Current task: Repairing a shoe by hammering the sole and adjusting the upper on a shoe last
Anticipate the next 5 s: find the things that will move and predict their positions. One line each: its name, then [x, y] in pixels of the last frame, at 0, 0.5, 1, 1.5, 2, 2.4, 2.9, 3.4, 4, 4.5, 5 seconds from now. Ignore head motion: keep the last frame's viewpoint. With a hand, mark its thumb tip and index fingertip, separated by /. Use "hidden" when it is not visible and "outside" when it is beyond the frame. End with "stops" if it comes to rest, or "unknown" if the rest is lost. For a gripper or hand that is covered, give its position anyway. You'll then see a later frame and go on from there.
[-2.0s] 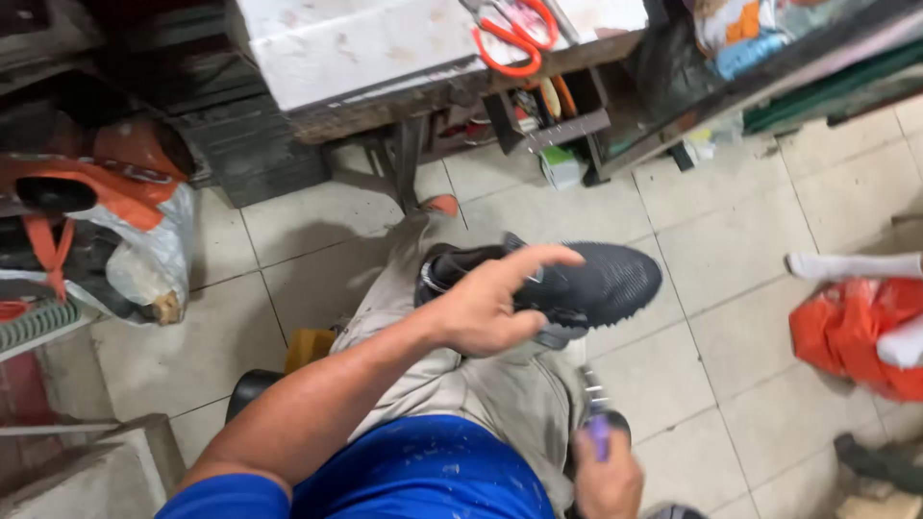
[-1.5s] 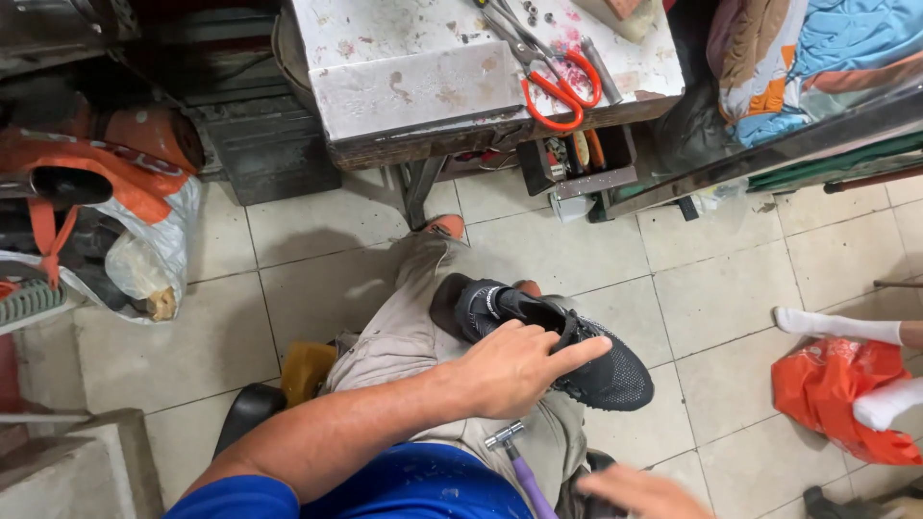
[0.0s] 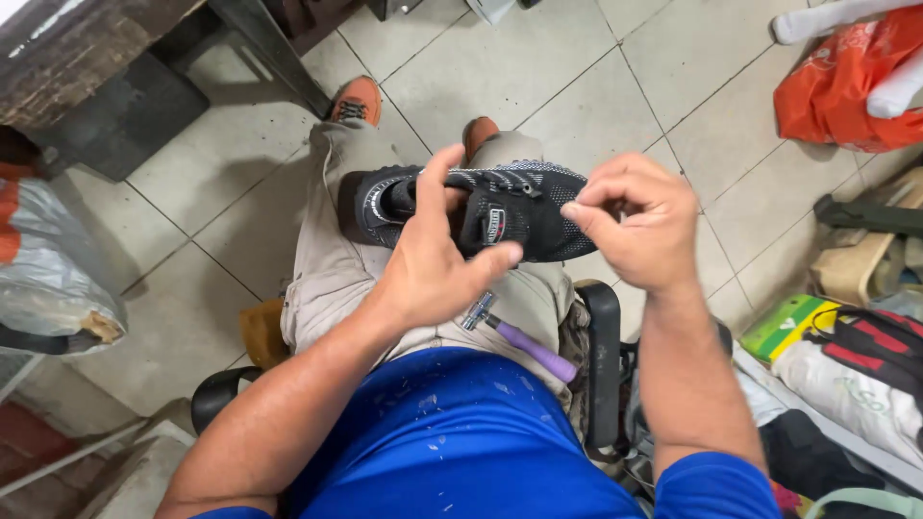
black knit sneaker: [505, 211] [508, 224] [489, 222] [483, 224] [484, 226] [479, 229] [487, 227] [493, 222] [477, 235] [444, 258] [484, 248]
small metal eyelet: hidden [588, 247] [541, 249] [512, 263] [515, 261] [510, 264] hidden hidden hidden hidden hidden
left hand: [505, 247]/[463, 154] [486, 239]/[473, 225] [504, 251]/[476, 224] [499, 256]/[477, 207] [499, 262]/[481, 212] [501, 266]/[486, 210] [503, 265]/[479, 204] [491, 255]/[466, 200] [501, 276]/[479, 221] [475, 320]/[489, 259] [476, 252]/[451, 184]
right hand: [570, 199]/[584, 201] [580, 249]/[589, 255] [541, 249]/[550, 254] [516, 257]/[532, 265] [518, 255]/[535, 232] [518, 250]/[530, 246] [524, 255]/[522, 242] [517, 296]/[532, 244] [511, 275]/[522, 249] [480, 306]/[505, 289] [521, 332]/[536, 305]

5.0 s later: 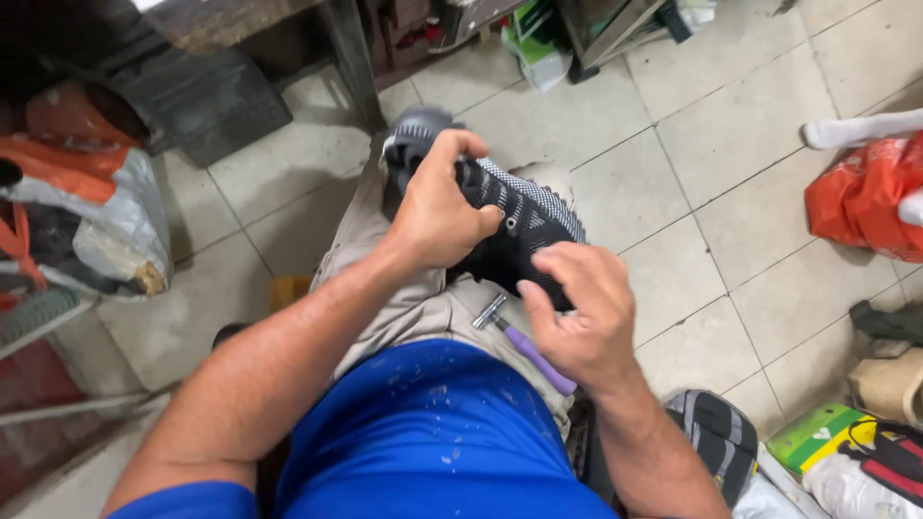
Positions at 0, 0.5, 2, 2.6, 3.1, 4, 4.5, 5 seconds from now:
black knit sneaker: [502, 213] [529, 189] [562, 223] [566, 232] [577, 220] [581, 220] [579, 228] [579, 229]
left hand: [495, 213]/[482, 156] [532, 198]/[505, 166] [530, 289]/[516, 294] [522, 298]/[532, 284] [520, 298]/[544, 259] [522, 291]/[524, 272] [538, 292]/[532, 277] [532, 290]/[532, 273]
right hand: [523, 276]/[540, 252] [539, 225]/[548, 202] [586, 281]/[559, 258] [584, 303]/[620, 247] [587, 221]/[573, 169] [589, 203]/[565, 182] [586, 207]/[564, 184] [585, 210]/[572, 193]

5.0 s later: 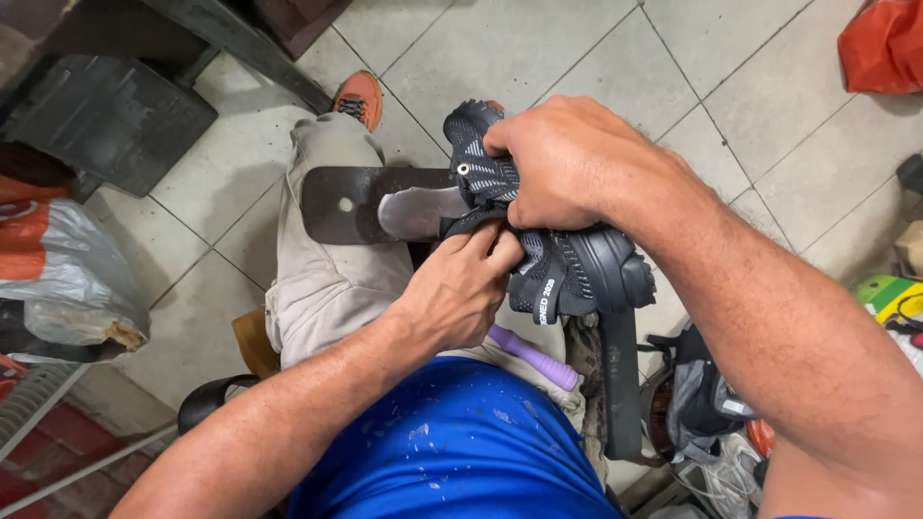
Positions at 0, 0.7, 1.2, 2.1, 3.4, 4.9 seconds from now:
black knit sneaker: [537, 219] [535, 218] [537, 220] [536, 223] [548, 204] [540, 201]
metal punch rod: hidden hidden hidden hidden outside [528, 214]
left hand: [499, 294]/[498, 272] [503, 287]/[498, 266] [493, 287]/[492, 261] [496, 292]/[499, 270] [509, 279]/[508, 259] [486, 311]/[488, 307]
right hand: [530, 211]/[513, 185] [513, 224]/[497, 170] [517, 221]/[496, 166] [503, 216]/[490, 160] outside [549, 216]/[577, 219]

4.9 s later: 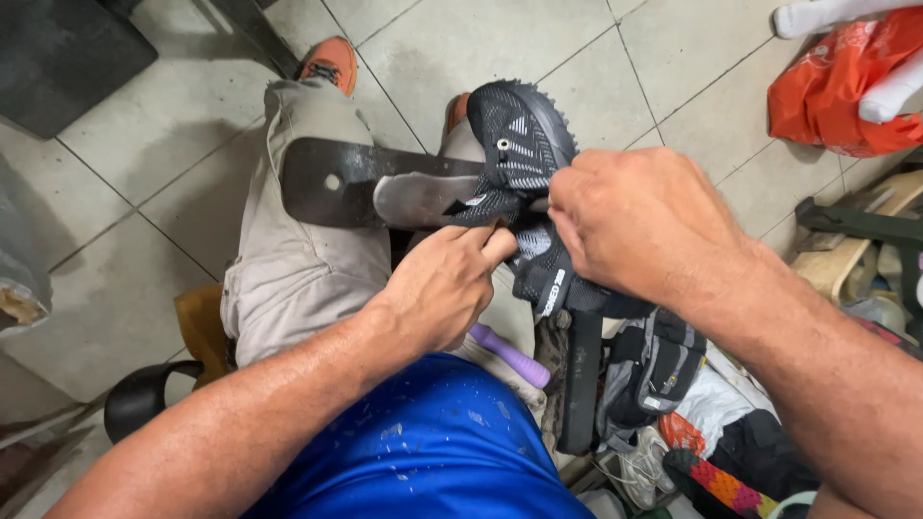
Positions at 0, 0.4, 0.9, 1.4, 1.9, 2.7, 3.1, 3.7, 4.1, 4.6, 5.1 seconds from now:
black knit sneaker: [541, 195] [532, 188] [528, 187] [528, 186] [540, 191] [557, 203] [560, 205] [561, 205] [556, 196] stops
small hammer with purple handle: [500, 349] [500, 349] [500, 349] [500, 349] [500, 349] [500, 349] [500, 349] [500, 349] [500, 349] [549, 377] [724, 235]
metal punch rod: [541, 206] [532, 203] [529, 205] hidden hidden [534, 194] [535, 196] [532, 195] [530, 189] stops
left hand: [478, 300]/[476, 295] [477, 289]/[470, 291] [477, 291]/[466, 295] [484, 288]/[472, 288] [513, 242]/[512, 232] [521, 204]/[519, 187] [527, 200]/[513, 164] [527, 199]/[512, 158] [517, 205]/[506, 156] [511, 203]/[500, 141] [512, 203]/[505, 146]
right hand: [562, 210]/[589, 216] [552, 213]/[574, 213] [548, 215]/[567, 220] [545, 217]/[569, 226] [534, 214]/[554, 213] [553, 199]/[555, 187] [552, 200]/[556, 184] [551, 205]/[556, 187] [627, 252]/[655, 289] [563, 396]/[555, 376] [713, 264]/[709, 215]

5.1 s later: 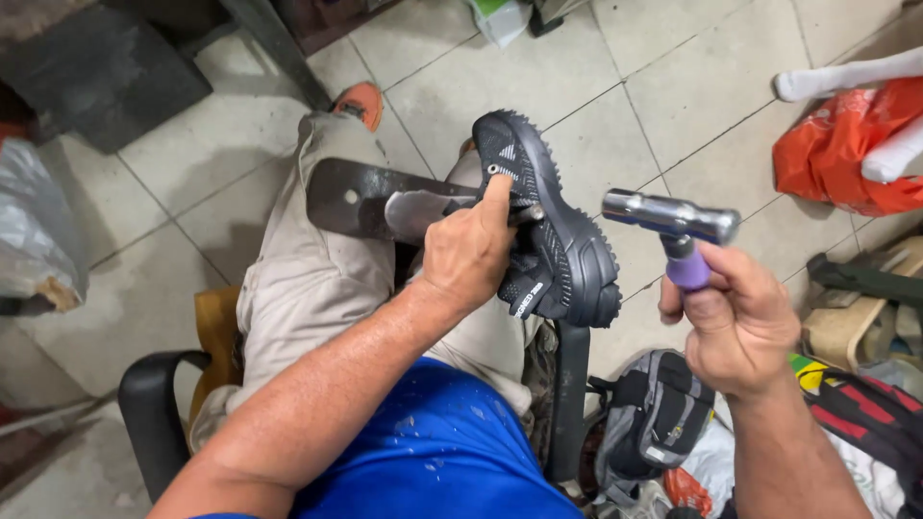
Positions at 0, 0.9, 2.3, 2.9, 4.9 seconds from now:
black knit sneaker: [548, 221] [549, 220] [542, 222] [543, 231] [522, 221]
small hammer with purple handle: [684, 259] [608, 229] [605, 236] [532, 414] [467, 351]
left hand: [507, 230]/[500, 179] [504, 219]/[507, 178] [501, 220]/[504, 176] [495, 227]/[503, 208] [486, 229]/[495, 180]
right hand: [678, 288]/[673, 243] [651, 254]/[627, 221] [650, 256]/[637, 223] [537, 427]/[559, 417] [508, 168]/[521, 100]

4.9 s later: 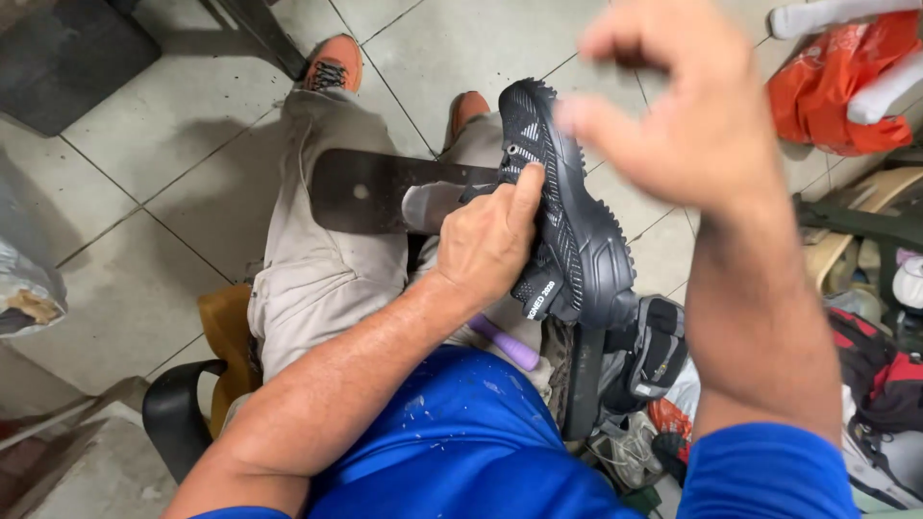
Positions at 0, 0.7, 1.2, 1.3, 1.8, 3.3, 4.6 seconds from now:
black knit sneaker: [562, 209] [575, 218] [668, 139] [656, 156] [598, 251] [566, 206] [529, 189]
left hand: [522, 216]/[535, 167] [519, 242]/[560, 194] [634, 156]/[649, 96] [643, 154]/[647, 102] [588, 231]/[558, 139] [540, 264]/[559, 251] [522, 232]/[526, 210]
right hand: [567, 165]/[589, 91] [668, 212]/[611, 187] [649, 221]/[668, 164] [647, 232]/[648, 176] [609, 291]/[593, 262] [604, 238]/[614, 204] [536, 217]/[551, 162]

